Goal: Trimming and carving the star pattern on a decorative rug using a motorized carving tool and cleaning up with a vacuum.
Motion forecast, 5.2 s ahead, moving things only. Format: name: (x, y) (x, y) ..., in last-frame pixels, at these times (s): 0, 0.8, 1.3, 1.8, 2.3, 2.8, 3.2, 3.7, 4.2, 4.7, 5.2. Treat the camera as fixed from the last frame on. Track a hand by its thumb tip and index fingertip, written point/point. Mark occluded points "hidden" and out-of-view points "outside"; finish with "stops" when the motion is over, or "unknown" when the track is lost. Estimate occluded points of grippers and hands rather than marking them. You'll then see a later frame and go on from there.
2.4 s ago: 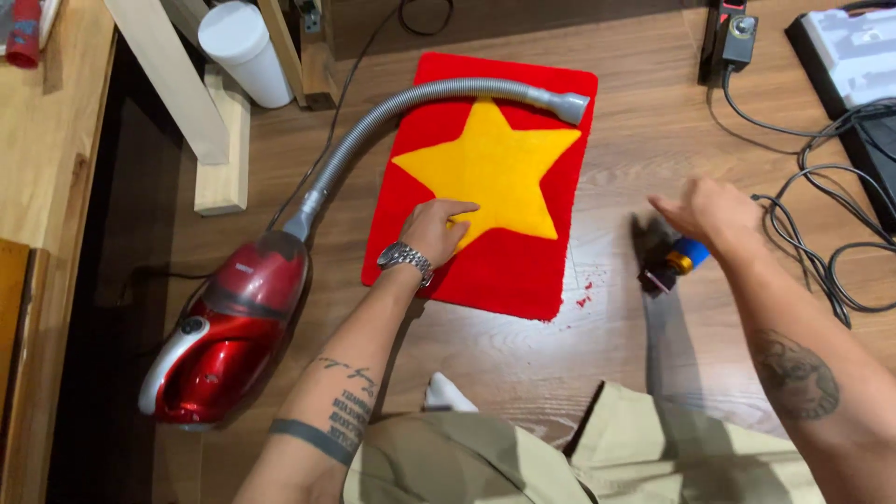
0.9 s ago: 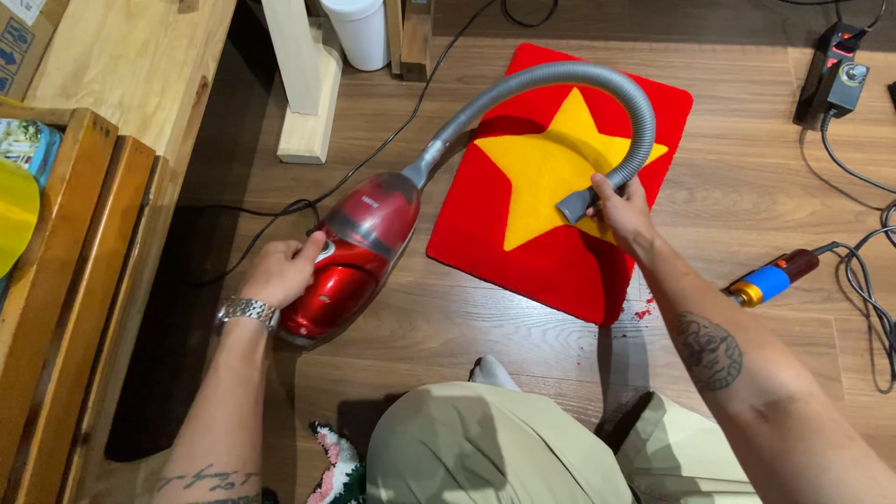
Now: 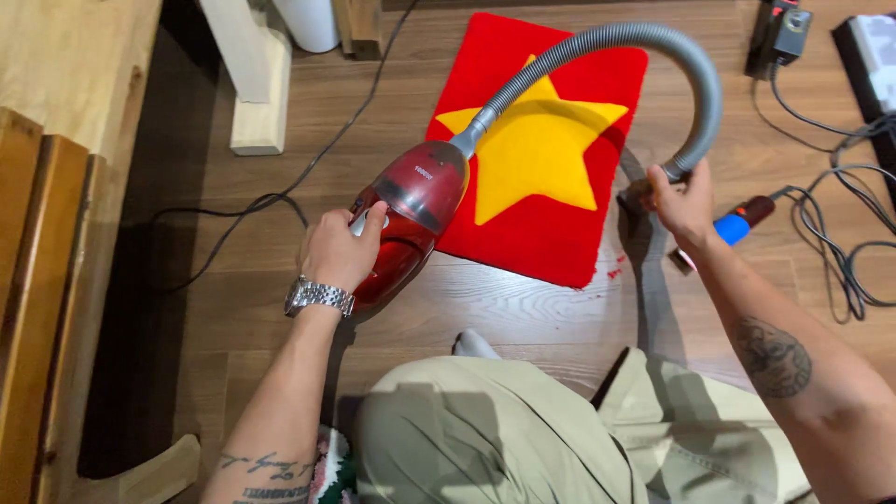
red handheld vacuum with grey hose: (403, 217) (440, 253) (443, 251) (447, 247) (449, 242) (451, 242) (451, 247) (454, 246) (462, 246) (469, 240) (445, 226)
left hand: (384, 206)/(365, 236) (426, 233)/(394, 261) (427, 239)/(399, 253) (432, 238)/(400, 247) (439, 237)/(401, 244) (441, 237)/(402, 242) (437, 239)/(404, 248) (437, 239)/(404, 248) (443, 243)/(410, 254) (449, 241)/(412, 257) (555, 209)/(527, 191)
right hand: (655, 165)/(678, 163) (595, 303)/(601, 310) (596, 292)/(606, 297) (581, 287)/(591, 289) (633, 234)/(646, 243) (637, 248)/(647, 260) (593, 291)/(599, 298) (645, 252)/(650, 249) (663, 208)/(663, 199) (680, 176)/(687, 167) (651, 214)/(660, 202)

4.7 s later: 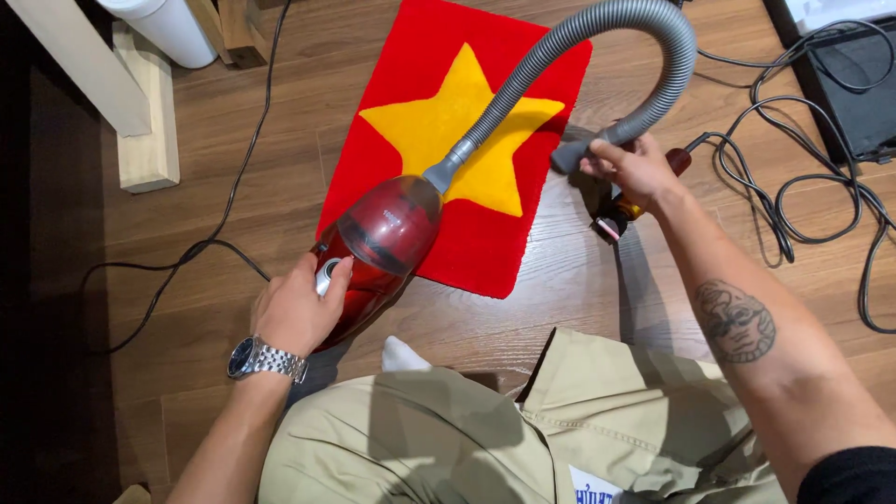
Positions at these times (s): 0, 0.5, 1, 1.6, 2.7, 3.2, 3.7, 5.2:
red handheld vacuum with grey hose: (367, 258) (340, 252) (352, 265) (342, 255) (352, 261) (383, 267) (377, 277) (344, 231)
left hand: (348, 262)/(322, 282) (459, 206)/(433, 190) (517, 190)/(518, 161) (510, 205)/(514, 180) (545, 137)/(546, 113) (544, 140)/(545, 108) (548, 137)/(547, 104) (301, 232)/(310, 255)
right hand: (597, 143)/(604, 132) (575, 188)/(583, 173) (570, 165)/(580, 153) (559, 158)/(568, 144) (630, 42)/(648, 22) outside outside (621, 11)/(612, 35)

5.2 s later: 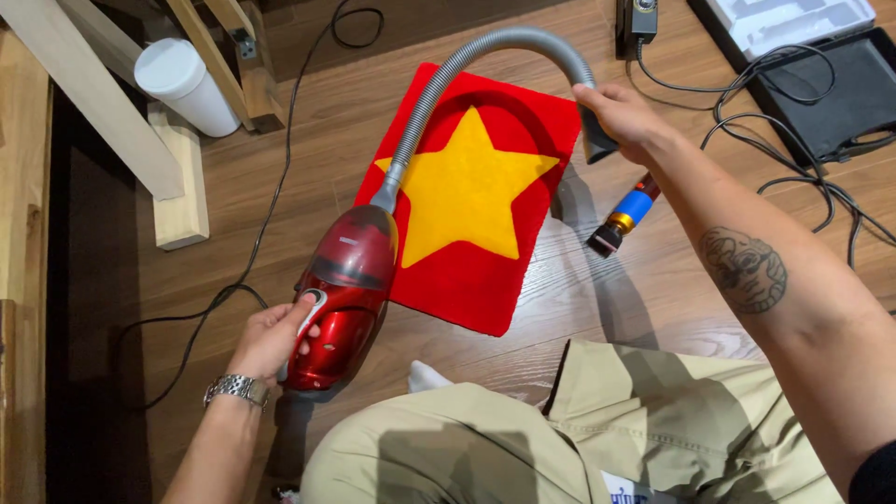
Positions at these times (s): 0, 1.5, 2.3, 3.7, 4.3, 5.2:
red handheld vacuum with grey hose: (346, 287) (205, 275) stops
maroon, blue and gold electric rug trimmer: (634, 207) (672, 192) (652, 116) (641, 97) stops
left hand: (308, 300)/(316, 321) (511, 210)/(489, 178) (562, 130)/(567, 110) unknown
right hand: (580, 89)/(576, 105) (680, 155)/(674, 179) (694, 70)/(650, 101) (626, 81)/(639, 85) (622, 81)/(633, 86) (622, 83)/(632, 87)

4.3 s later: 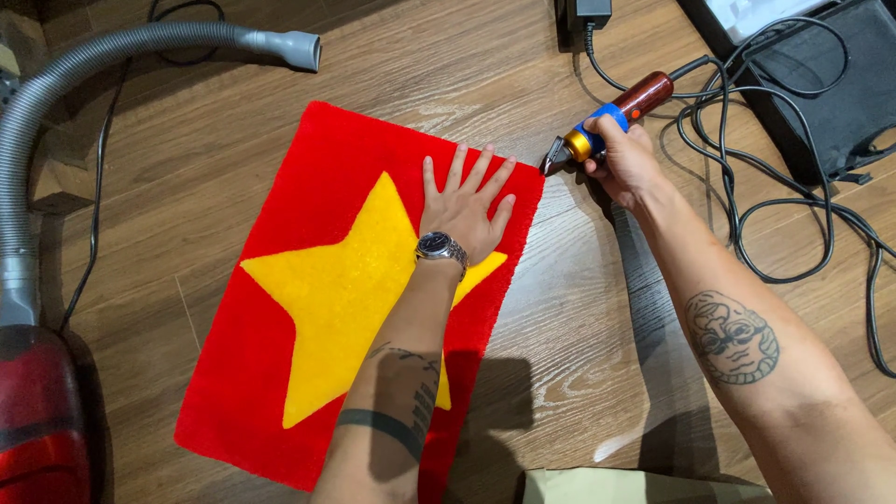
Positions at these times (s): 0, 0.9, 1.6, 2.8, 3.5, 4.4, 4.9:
maroon, blue and gold electric rug trimmer: (606, 123) (606, 123) (606, 125) (605, 131) (599, 147) (604, 148) (611, 152)
right hand: (584, 117)/(600, 119) (585, 121)/(599, 123) (584, 122)/(602, 124) (586, 127)/(603, 131) (577, 145)/(589, 148) (582, 147)/(595, 151) (592, 140)/(605, 148)

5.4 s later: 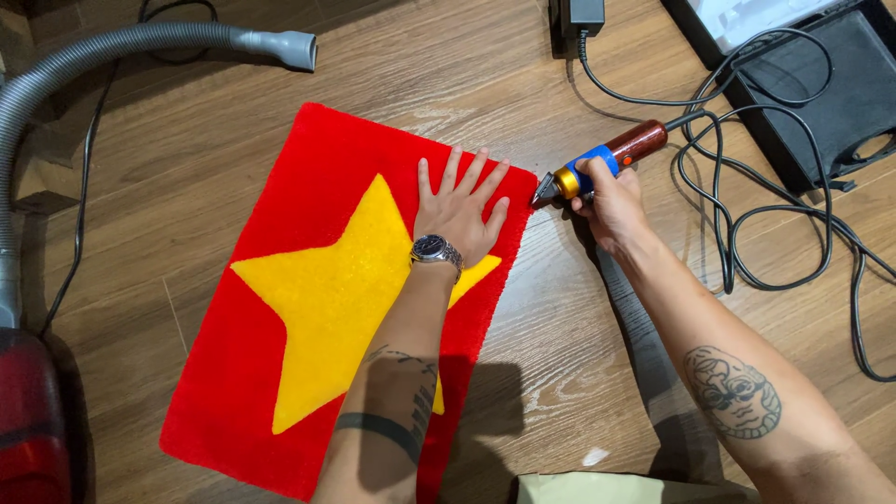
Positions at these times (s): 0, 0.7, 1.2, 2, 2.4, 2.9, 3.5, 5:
maroon, blue and gold electric rug trimmer: (595, 165) (595, 169) (588, 178) (584, 183) (578, 192) (581, 193) (573, 209) (572, 223)
right hand: (577, 159)/(588, 164) (574, 160)/(590, 167) (567, 174)/(580, 177) (567, 177)/(581, 179) (559, 191)/(571, 191) (565, 189)/(578, 189) (555, 206)/(567, 205) (552, 219)/(563, 221)

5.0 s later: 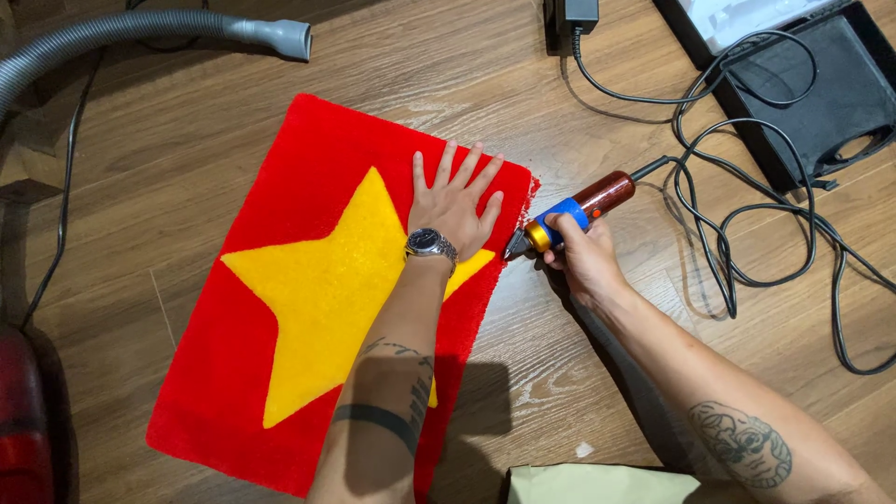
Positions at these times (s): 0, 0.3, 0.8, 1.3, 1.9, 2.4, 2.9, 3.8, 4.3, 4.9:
maroon, blue and gold electric rug trimmer: (564, 218) (558, 229) (550, 244) (595, 185) (604, 130) (596, 132) (591, 132) (595, 141) (585, 130) (576, 142)
right hand: (545, 214)/(556, 216) (538, 225)/(549, 224) (532, 242)/(543, 239) (577, 175)/(587, 181) (591, 116)/(611, 121) (585, 118)/(603, 123) (577, 125)/(594, 125) (581, 133)/(603, 129) (568, 123)/(595, 119) (556, 137)/(585, 131)

